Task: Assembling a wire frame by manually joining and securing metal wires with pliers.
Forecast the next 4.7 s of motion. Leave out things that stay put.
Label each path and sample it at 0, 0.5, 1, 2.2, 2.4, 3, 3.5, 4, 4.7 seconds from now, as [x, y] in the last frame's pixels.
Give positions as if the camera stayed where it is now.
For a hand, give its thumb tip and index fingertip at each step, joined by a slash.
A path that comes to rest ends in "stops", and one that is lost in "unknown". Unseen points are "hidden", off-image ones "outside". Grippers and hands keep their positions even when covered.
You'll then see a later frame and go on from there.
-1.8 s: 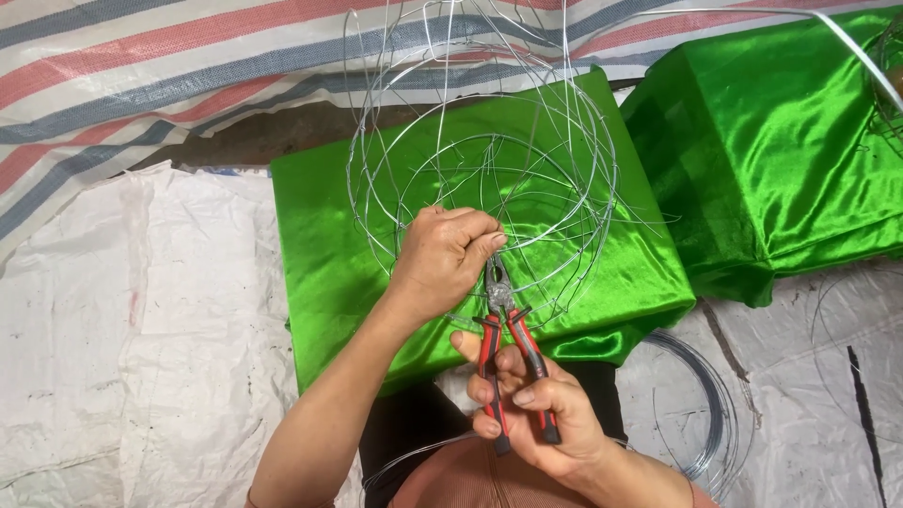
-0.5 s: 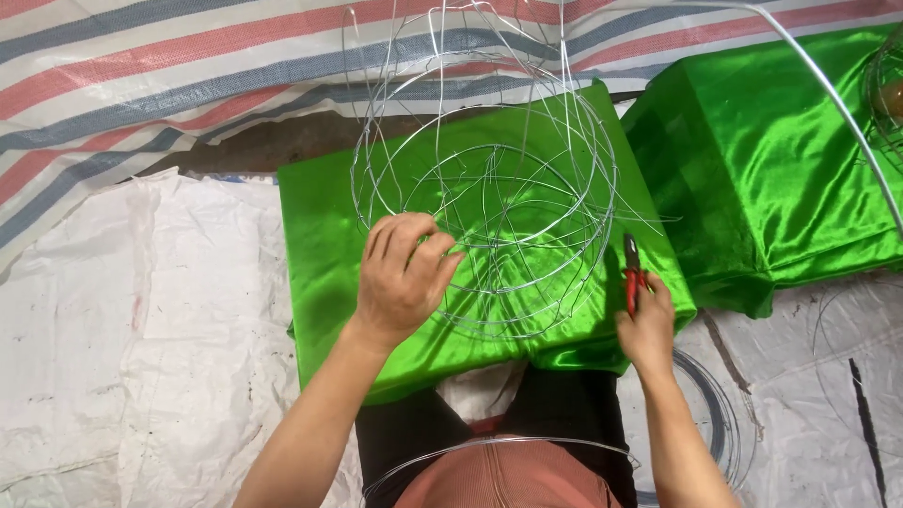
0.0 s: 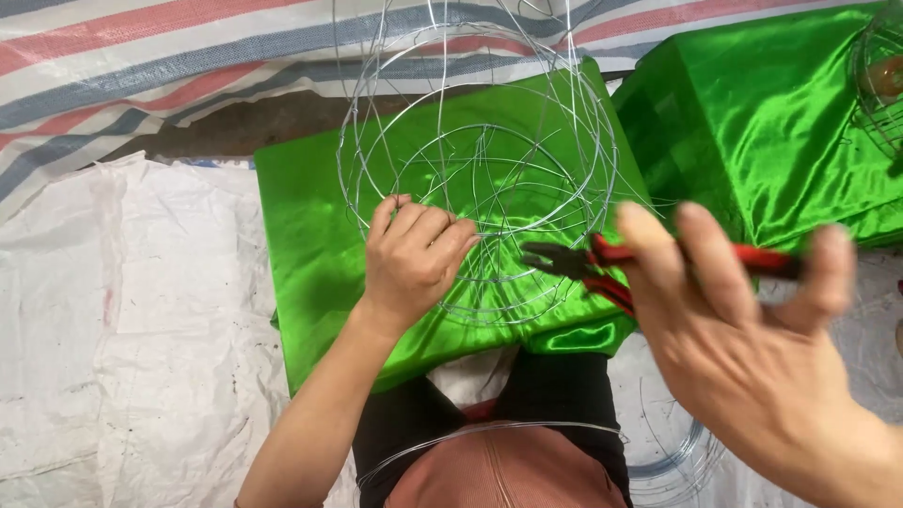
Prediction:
red-handled pliers: [621, 268] [575, 265] [544, 247] [643, 206] [617, 215] [643, 239] stops
round silver wire frame: [477, 172] [476, 175] [478, 173] [494, 172] [497, 170] [462, 176] [447, 183] stops
left hand: [479, 225]/[467, 231] [477, 218]/[470, 227] [470, 213]/[474, 218] [419, 228]/[401, 194] [498, 250]/[488, 212] [430, 213]/[424, 211] [404, 231]/[409, 214] [413, 235]/[412, 222] [390, 257]/[336, 205]
right hand: [666, 302]/[645, 250] [621, 287]/[599, 230] [593, 260]/[568, 192] [624, 237]/[639, 218] [597, 246]/[613, 224] [647, 247]/[644, 223] [455, 196]/[441, 165] [426, 115]/[414, 119] [594, 161]/[577, 152]

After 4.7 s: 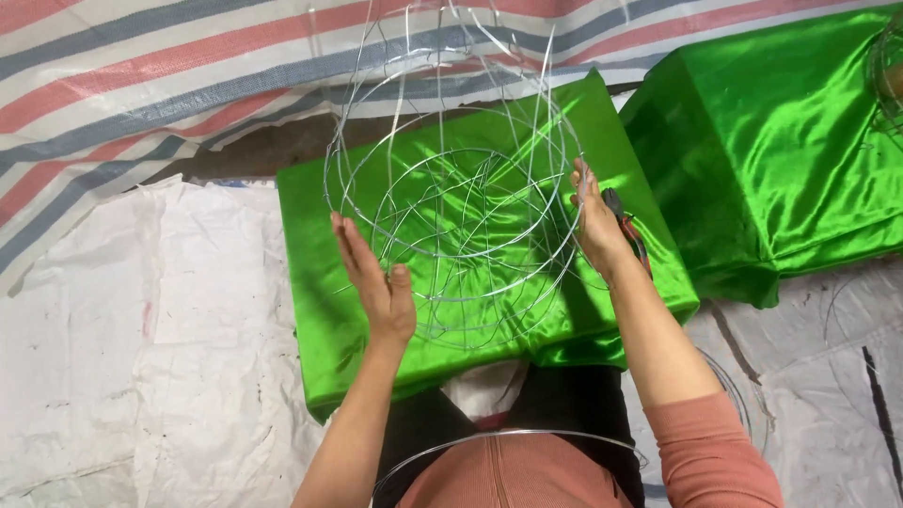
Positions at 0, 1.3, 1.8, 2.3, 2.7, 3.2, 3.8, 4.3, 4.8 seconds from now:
round silver wire frame: [454, 195] [483, 208] [451, 195] [448, 195] [448, 190] [447, 191] [445, 194] [446, 198] [440, 204]
left hand: [395, 267]/[346, 220] [441, 322]/[396, 284] [396, 285]/[340, 243] [379, 260]/[319, 227] [383, 250]/[319, 220] [381, 250]/[326, 217] [393, 254]/[352, 221] [392, 257]/[364, 225] [391, 267]/[355, 241]
right hand: [594, 172]/[580, 164] [579, 247]/[591, 194] [556, 228]/[575, 174] [624, 206]/[633, 168] [535, 111]/[535, 90] [549, 109]/[548, 89] [531, 77]/[530, 43] [444, 122]/[434, 104] [449, 105]/[437, 76]

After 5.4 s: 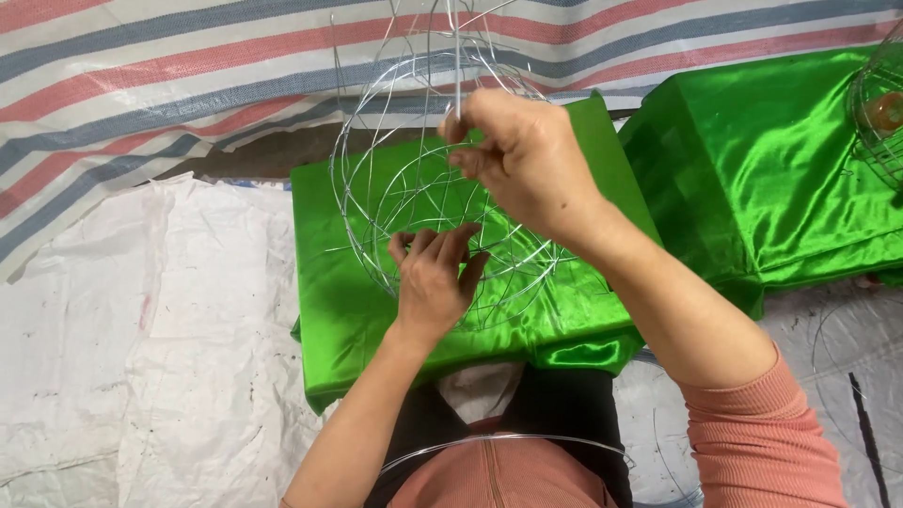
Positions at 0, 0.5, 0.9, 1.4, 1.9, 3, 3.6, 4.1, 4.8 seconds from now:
round silver wire frame: [446, 186] [458, 183] [453, 184] [457, 184] [456, 183] [446, 182] [454, 187] [464, 196] [455, 193]
left hand: [484, 251]/[476, 233] [486, 259]/[476, 245] [489, 257]/[481, 255] [491, 262]/[479, 259] [498, 272]/[477, 257] [494, 282]/[498, 283] [490, 288]/[482, 289] [496, 290]/[494, 271] [489, 276]/[475, 260]
right hand: [458, 152]/[462, 148] [504, 106]/[490, 90] [481, 157]/[476, 149] [465, 130]/[456, 125] [478, 119]/[458, 111] [467, 129]/[438, 121] [468, 137]/[442, 147] [469, 173]/[471, 194] [471, 139]/[456, 94]

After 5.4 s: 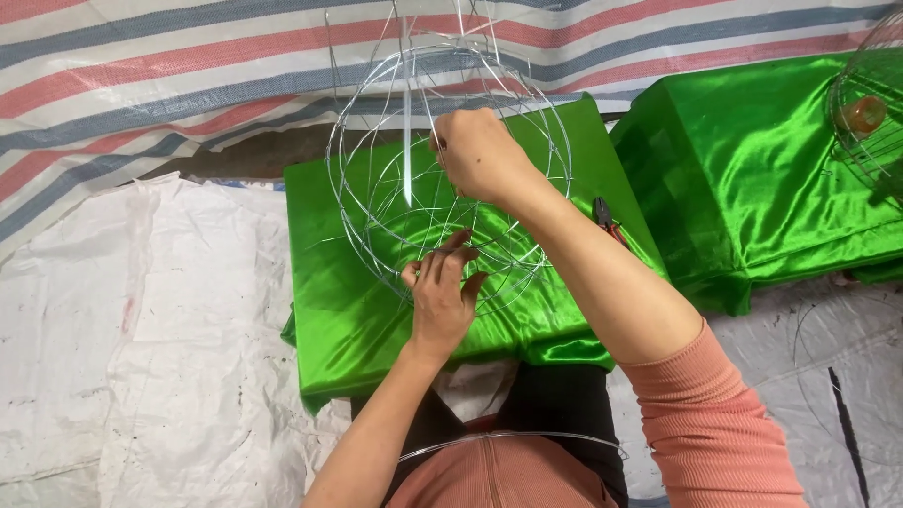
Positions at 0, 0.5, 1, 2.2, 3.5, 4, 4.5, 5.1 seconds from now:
left hand: [489, 271]/[475, 255] [483, 269]/[474, 258] [477, 262]/[464, 233] [437, 225]/[465, 211] [454, 236]/[469, 220] [445, 233]/[459, 217] [437, 227]/[461, 204] [450, 232]/[457, 206]
right hand: [450, 152]/[442, 158] [441, 151]/[432, 158] [466, 150]/[468, 163] [556, 309]/[524, 292] [481, 299]/[469, 244] [469, 286]/[467, 290] [464, 296]/[469, 292] [470, 263]/[470, 252]

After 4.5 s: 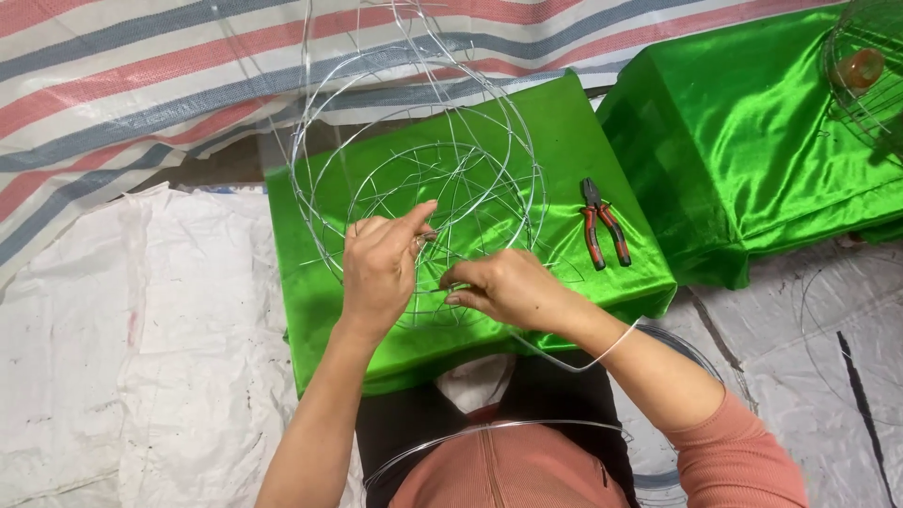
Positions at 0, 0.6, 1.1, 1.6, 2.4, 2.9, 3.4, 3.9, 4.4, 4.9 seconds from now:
round silver wire frame: [418, 176] [415, 174] [418, 176] [421, 176] [426, 175] [429, 174] [405, 178] [412, 171] [403, 189] [395, 184]
left hand: [412, 230]/[434, 204] [425, 233]/[430, 207] [434, 240]/[439, 245] [416, 238]/[423, 220] [440, 251]/[438, 226] [447, 269]/[431, 248] [399, 234]/[403, 232] [431, 309]/[406, 273] [393, 283]/[380, 277] [394, 276]/[376, 280]
right hand: [446, 297]/[452, 293] [451, 263]/[450, 251] [433, 220]/[445, 215] [444, 398]/[433, 379] [478, 252]/[483, 228] [416, 286]/[426, 296] [384, 193]/[370, 186] [385, 200]/[368, 194] [451, 335]/[445, 331] [486, 310]/[483, 314]

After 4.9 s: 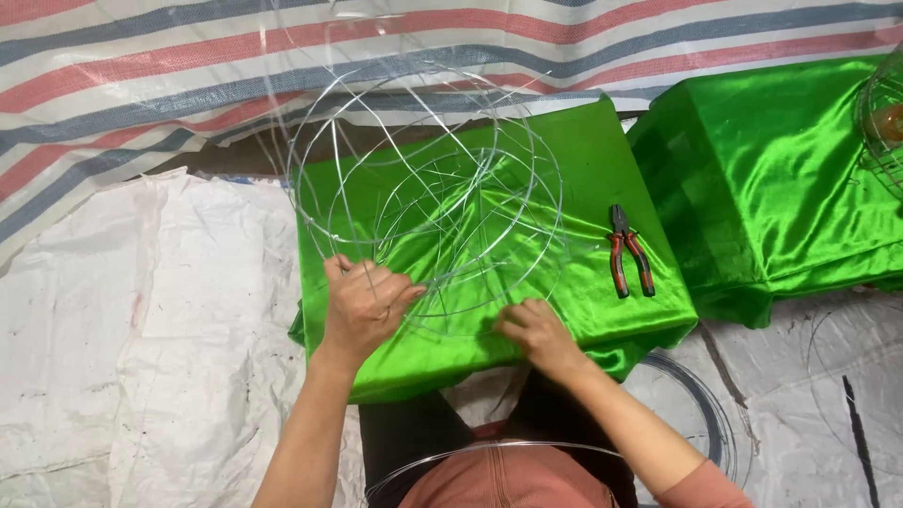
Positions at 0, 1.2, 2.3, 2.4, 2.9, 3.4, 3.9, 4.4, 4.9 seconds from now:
left hand: [424, 289]/[404, 291] [451, 293]/[445, 284] [449, 283]/[449, 290] [449, 282]/[450, 290] [434, 270]/[435, 263] [429, 259]/[418, 261] [424, 247]/[424, 264] [438, 260]/[428, 262] [446, 251]/[436, 245]
right hand: [503, 327]/[499, 331] [459, 281]/[454, 288] [422, 278]/[429, 267] [422, 270]/[431, 260] [416, 238]/[423, 244] [419, 239]/[424, 227] [454, 243]/[421, 229] [443, 243]/[438, 243] [546, 217]/[551, 189]

